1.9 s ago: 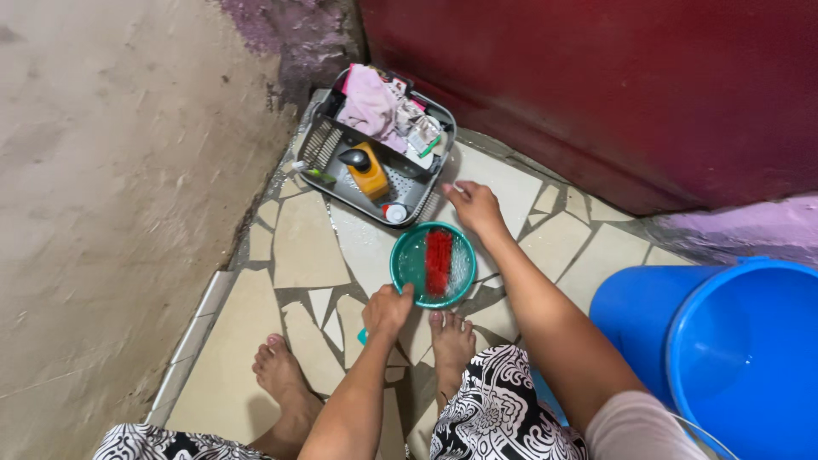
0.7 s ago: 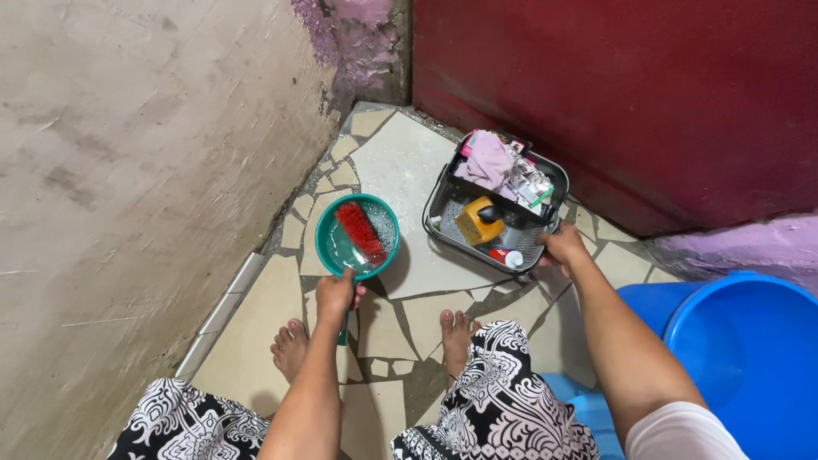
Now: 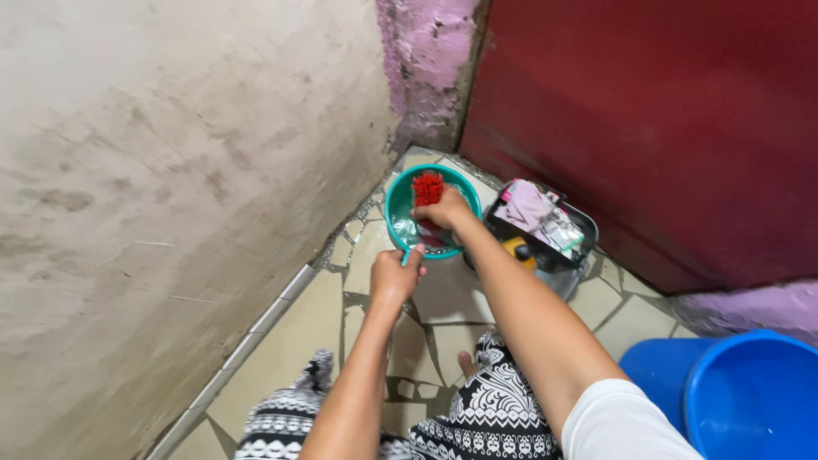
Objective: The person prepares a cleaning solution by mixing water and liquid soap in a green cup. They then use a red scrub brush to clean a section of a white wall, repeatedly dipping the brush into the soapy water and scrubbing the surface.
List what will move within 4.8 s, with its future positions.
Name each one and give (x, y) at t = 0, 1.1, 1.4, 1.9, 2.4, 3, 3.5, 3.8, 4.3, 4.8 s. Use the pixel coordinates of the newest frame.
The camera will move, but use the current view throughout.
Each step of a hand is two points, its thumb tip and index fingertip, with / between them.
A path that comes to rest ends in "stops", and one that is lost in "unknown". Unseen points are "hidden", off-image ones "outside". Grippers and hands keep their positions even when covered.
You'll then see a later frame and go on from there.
green plastic dipper cup: (432, 212) (363, 80) (301, 24) hidden hidden hidden hidden hidden hidden hidden
red-bristled scrub brush: (428, 202) (374, 100) (306, 53) outside hidden hidden hidden hidden hidden hidden
left hand: (422, 246)/(418, 268) (361, 146)/(359, 169) (297, 109)/(305, 141) unknown
right hand: (415, 216)/(426, 196) (389, 102)/(360, 106) (328, 69)/(280, 61) outside unknown

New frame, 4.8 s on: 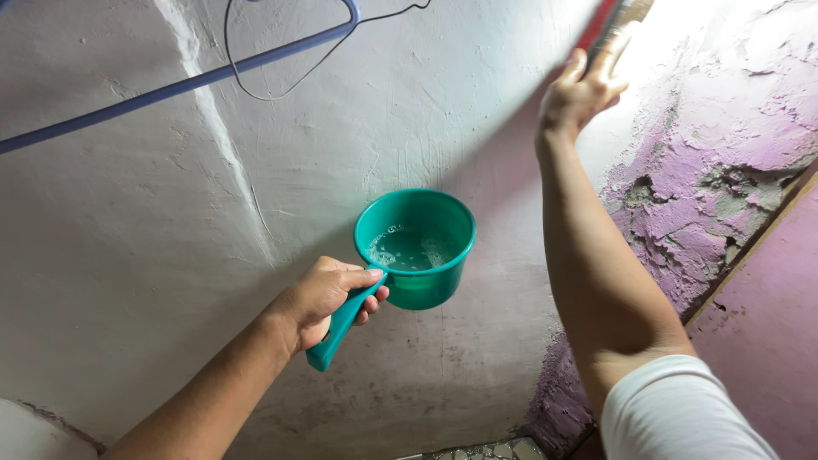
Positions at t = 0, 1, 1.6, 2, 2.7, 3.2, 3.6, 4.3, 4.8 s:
green plastic dipper cup: (415, 249) (429, 245) (422, 261) (417, 252) (428, 252) (423, 257) (423, 269) (418, 273) (412, 273)
red-bristled scrub brush: (611, 26) (500, 81) (558, 1) outside outside (527, 94) (464, 132) (489, 57) (502, 71)
left hand: (378, 273)/(383, 287) (392, 269)/(396, 285) (384, 282)/(382, 306) (384, 279)/(384, 300) (397, 280)/(397, 297) (390, 288)/(392, 308) (392, 300)/(394, 318) (384, 306)/(385, 324) (378, 307)/(383, 324)
right hand: (571, 58)/(624, 29) (510, 107)/(513, 71) (538, 38)/outside (595, 36)/(629, 1) (595, 40)/outside (549, 129)/(548, 96) (489, 143)/(473, 126) (502, 86)/(482, 59) (513, 107)/(503, 72)

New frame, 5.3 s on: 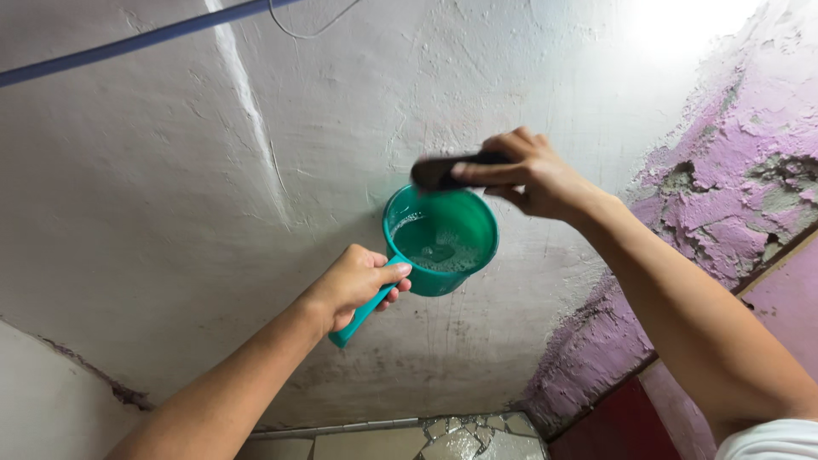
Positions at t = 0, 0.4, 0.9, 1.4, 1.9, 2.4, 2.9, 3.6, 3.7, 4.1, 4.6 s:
green plastic dipper cup: (440, 239) (448, 246) (438, 248) (433, 252) (469, 251) (483, 261) (487, 260) (498, 257) (501, 258) (502, 264) (479, 256)
red-bristled scrub brush: (463, 171) (454, 221) (499, 152) (533, 114) (561, 108) (646, 85) (730, 77) (722, 117) (701, 159) (603, 130) (593, 140)
left hand: (406, 267)/(407, 282) (416, 270)/(416, 285) (405, 277)/(408, 292) (400, 283)/(404, 297) (432, 280)/(435, 297) (445, 288)/(446, 305) (449, 287)/(451, 305) (457, 289)/(459, 306) (461, 289)/(463, 307) (462, 296)/(465, 311) (449, 292)/(449, 306)
right hand: (487, 199)/(458, 184) (474, 230)/(445, 212) (538, 149)/(497, 150) (562, 137)/(546, 114) (586, 140)/(586, 104) (654, 134)/(683, 83) (689, 116)/(758, 76) (672, 150)/(742, 122) (654, 180)/(722, 162) (599, 170)/(626, 134) (591, 179)/(622, 145)

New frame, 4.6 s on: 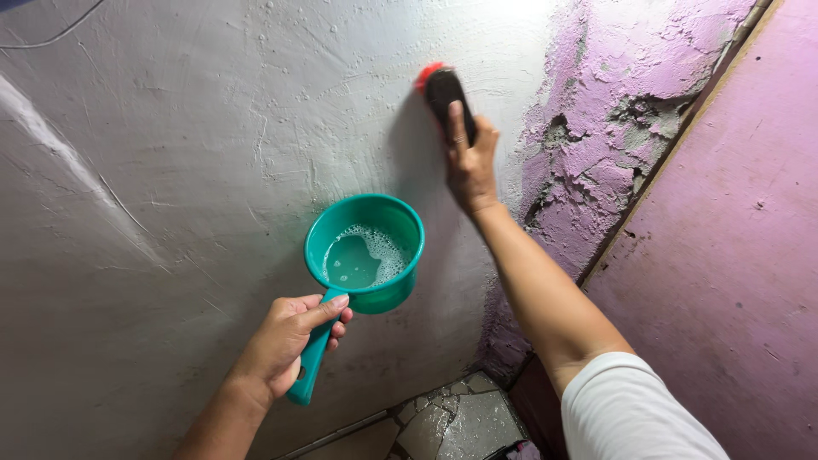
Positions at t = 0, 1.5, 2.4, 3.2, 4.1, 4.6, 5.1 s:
green plastic dipper cup: (364, 253) (362, 264) (346, 267) (345, 268) (364, 263) (378, 254) (380, 258)
red-bristled scrub brush: (446, 105) (384, 229) (406, 148) (467, 144) (512, 161) (497, 136) (438, 169)
left hand: (342, 299)/(350, 312) (343, 312)/(351, 322) (328, 315)/(339, 323) (327, 320)/(337, 328) (345, 313)/(354, 321) (356, 303)/(367, 311) (359, 304)/(369, 314)
right hand: (460, 141)/(468, 103) (414, 242)/(380, 232) (436, 159)/(411, 150) (458, 175)/(480, 146) (487, 183)/(523, 162) (483, 169)/(514, 138) (450, 196)/(459, 167)

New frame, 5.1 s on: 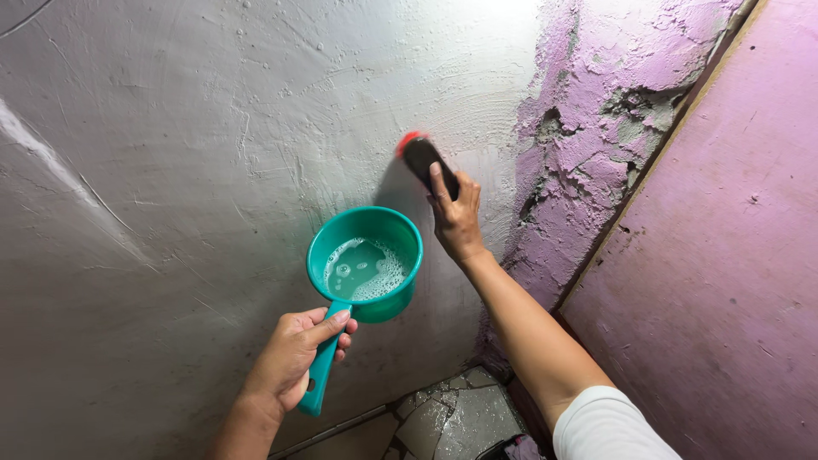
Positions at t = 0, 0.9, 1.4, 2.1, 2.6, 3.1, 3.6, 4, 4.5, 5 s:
green plastic dipper cup: (366, 263) (350, 273) (331, 276) (271, 290) (255, 297) (283, 292) (291, 287) (308, 283) (336, 282) (373, 278)
red-bristled scrub brush: (428, 166) (484, 180) (460, 172) (336, 216) (276, 127) outside (459, 113) (465, 187) (498, 190) (519, 190)
left hand: (344, 312)/(355, 321) (330, 325)/(343, 333) (313, 328)/(327, 340) (255, 346)/(273, 359) (239, 354)/(258, 365) (264, 348)/(281, 363) (275, 345)/(290, 355) (289, 338)/(303, 352) (314, 338)/(325, 352) (353, 330)/(362, 343)
right hand: (442, 194)/(450, 165) (462, 199)/(497, 183) (442, 199)/(472, 176) (373, 225)/(329, 225) (314, 148)/(275, 136) (342, 11)/outside (443, 144)/(475, 118) (452, 207)/(477, 183) (482, 210)/(514, 191) (498, 207)/(530, 186)

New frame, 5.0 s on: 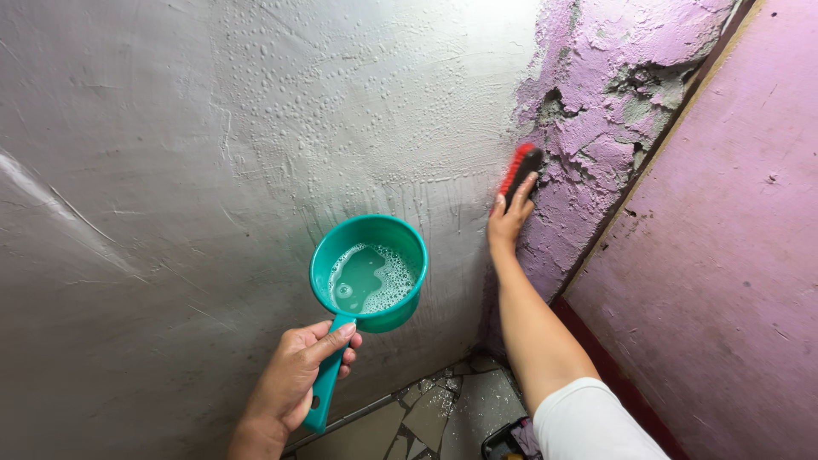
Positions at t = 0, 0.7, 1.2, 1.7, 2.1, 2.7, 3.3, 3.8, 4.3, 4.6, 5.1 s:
green plastic dipper cup: (368, 272) (403, 273) (384, 290) (321, 319) (298, 320) (308, 305) (337, 289) (364, 279) (377, 275) (389, 274) (387, 278)
red-bristled scrub brush: (519, 176) (450, 220) (393, 267) (348, 246) (350, 233) (439, 198) (482, 213) (518, 191) (520, 193) (490, 174) (508, 168)
left hand: (348, 327)/(359, 340) (388, 317)/(393, 329) (372, 335)/(376, 345) (314, 373)/(323, 380) (294, 382)/(302, 394) (300, 367)/(311, 377) (327, 348)/(335, 360) (351, 336)/(357, 351) (364, 330)/(371, 344) (373, 332)/(379, 345) (371, 331)/(376, 347)
right hand: (497, 195)/(531, 172) (469, 242)/(451, 215) (414, 276)/(386, 253) (383, 252)/(344, 254) (388, 239)/(352, 237) (423, 221)/(451, 204) (466, 229)/(494, 218) (499, 201)/(531, 189) (506, 196)/(541, 186) (482, 200)/(504, 174) (493, 184)/(530, 159)

